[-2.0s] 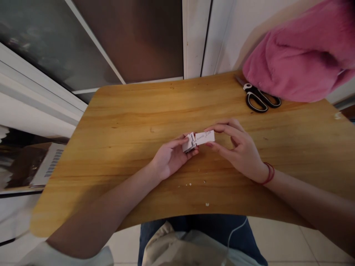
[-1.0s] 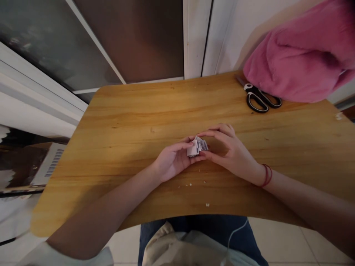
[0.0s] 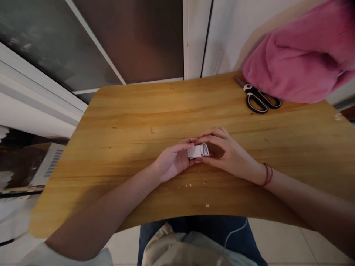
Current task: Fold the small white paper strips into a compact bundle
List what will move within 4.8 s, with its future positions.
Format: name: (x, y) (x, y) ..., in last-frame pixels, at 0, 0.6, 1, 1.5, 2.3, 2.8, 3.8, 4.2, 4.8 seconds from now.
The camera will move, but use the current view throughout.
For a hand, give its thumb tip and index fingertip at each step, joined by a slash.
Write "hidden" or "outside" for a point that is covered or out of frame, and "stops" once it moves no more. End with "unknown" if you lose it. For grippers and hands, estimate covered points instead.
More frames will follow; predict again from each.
left hand: (194, 145)/(200, 141) (194, 144)/(198, 140) (196, 145)/(200, 140) (193, 144)/(198, 139) (195, 145)/(200, 139) (190, 142)/(196, 138) (188, 137)/(197, 138) stops
right hand: (200, 156)/(195, 144) (201, 153)/(197, 143) (200, 154)/(194, 144) (201, 154)/(197, 142) (201, 152)/(199, 144) (205, 145)/(203, 138) (201, 152)/(197, 137) (202, 150)/(198, 142) (207, 146)/(205, 139)

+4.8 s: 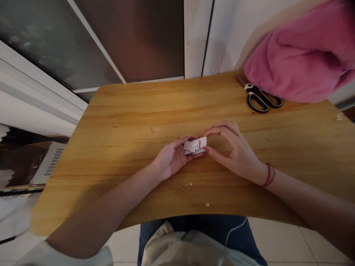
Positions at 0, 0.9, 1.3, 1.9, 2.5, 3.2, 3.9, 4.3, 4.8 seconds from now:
right hand: (208, 145)/(205, 138) (203, 151)/(199, 139) (204, 148)/(201, 140) (203, 149)/(200, 137) (205, 148)/(201, 140) (206, 143)/(203, 136) (216, 136)/(212, 127) (209, 144)/(206, 134) (206, 144)/(201, 133)

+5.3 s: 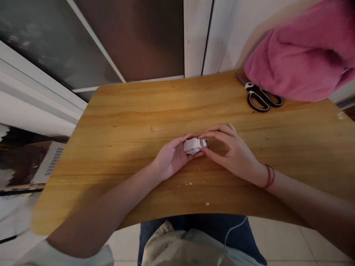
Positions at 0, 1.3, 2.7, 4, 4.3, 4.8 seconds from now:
stack of small white paper strips: (195, 146) (196, 147) (194, 147) (202, 159) (199, 150) (199, 152)
left hand: (188, 136)/(195, 137) (189, 136)/(197, 136) (191, 137)/(199, 137) (200, 145)/(211, 149) (194, 141)/(207, 141) (201, 148)/(208, 140)
right hand: (204, 146)/(200, 139) (202, 147)/(198, 138) (207, 147)/(200, 152) (202, 148)/(199, 145) (208, 139)/(210, 143) (204, 146)/(213, 155)

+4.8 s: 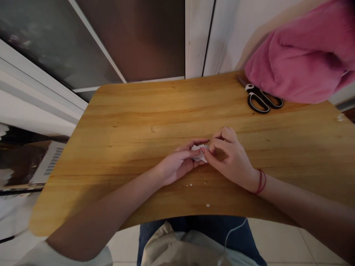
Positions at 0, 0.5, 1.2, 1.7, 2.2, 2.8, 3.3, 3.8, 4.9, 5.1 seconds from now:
stack of small white paper strips: (200, 153) (199, 150) (197, 149) (197, 149) (199, 149) (200, 151) (201, 151) (197, 148) (197, 146) (196, 143)
left hand: (202, 149)/(209, 141) (191, 137)/(203, 137) (191, 136)/(202, 137) (189, 135)/(201, 135) (193, 140)/(202, 139) (194, 141)/(205, 139) (194, 141)/(203, 139) (191, 140)/(198, 138) (190, 139)/(196, 137) (188, 138)/(194, 135)
right hand: (205, 147)/(214, 157) (200, 155)/(198, 143) (203, 153)/(197, 146) (201, 157)/(196, 146) (203, 153)/(197, 141) (200, 156)/(197, 144) (200, 155)/(197, 142) (200, 156)/(199, 139) (204, 148)/(202, 139) (207, 145)/(206, 135)

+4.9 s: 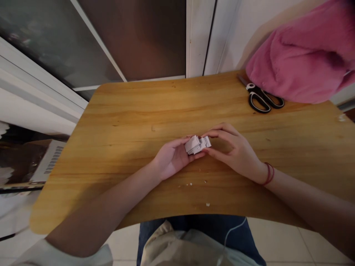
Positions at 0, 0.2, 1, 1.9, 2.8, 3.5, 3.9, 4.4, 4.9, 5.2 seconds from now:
stack of small white paper strips: (197, 145) (197, 142) (199, 141) (196, 150) (195, 150) (201, 160) (202, 158) (198, 157) stops
left hand: (190, 139)/(197, 136) (189, 137)/(194, 134) (192, 144)/(201, 135) (192, 138)/(203, 138) (199, 147)/(204, 133) (209, 160)/(209, 138) (210, 159)/(212, 141) (202, 152)/(211, 141) (195, 144)/(206, 143) (196, 141)/(208, 146)
right hand: (204, 147)/(203, 138) (207, 144)/(206, 135) (216, 138)/(217, 127) (201, 149)/(200, 139) (207, 146)/(202, 139) (203, 145)/(201, 146) (205, 142)/(204, 145) (215, 139)/(214, 138) (208, 148)/(202, 148) (208, 149)/(200, 151)

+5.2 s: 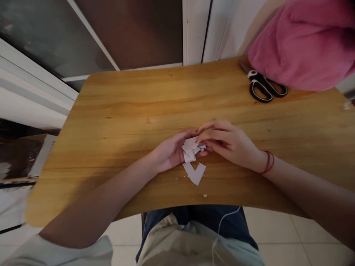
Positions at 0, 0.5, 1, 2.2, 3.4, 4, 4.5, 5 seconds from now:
stack of small white paper strips: (192, 149) (184, 135) (184, 134) (189, 141) (183, 136) (195, 154) (193, 148) (193, 144)
small white paper strip: (199, 174) (199, 174) (199, 174) (197, 134) hidden hidden hidden hidden
small white paper strip: (190, 171) (190, 171) (190, 171) (190, 171) (207, 159) (205, 142) (201, 138) hidden
left hand: (193, 131)/(206, 136) (187, 130)/(192, 120) (186, 129)/(192, 121) (188, 129)/(199, 124) (191, 134)/(193, 121) (196, 156)/(208, 139) (199, 152)/(204, 134) (194, 148)/(203, 133)
right hand: (205, 140)/(197, 143) (199, 172)/(196, 162) (193, 181)/(185, 161) (198, 134)/(203, 132) (196, 167)/(199, 168) (195, 147)/(195, 145) (199, 143)/(195, 135) (205, 131)/(202, 126)

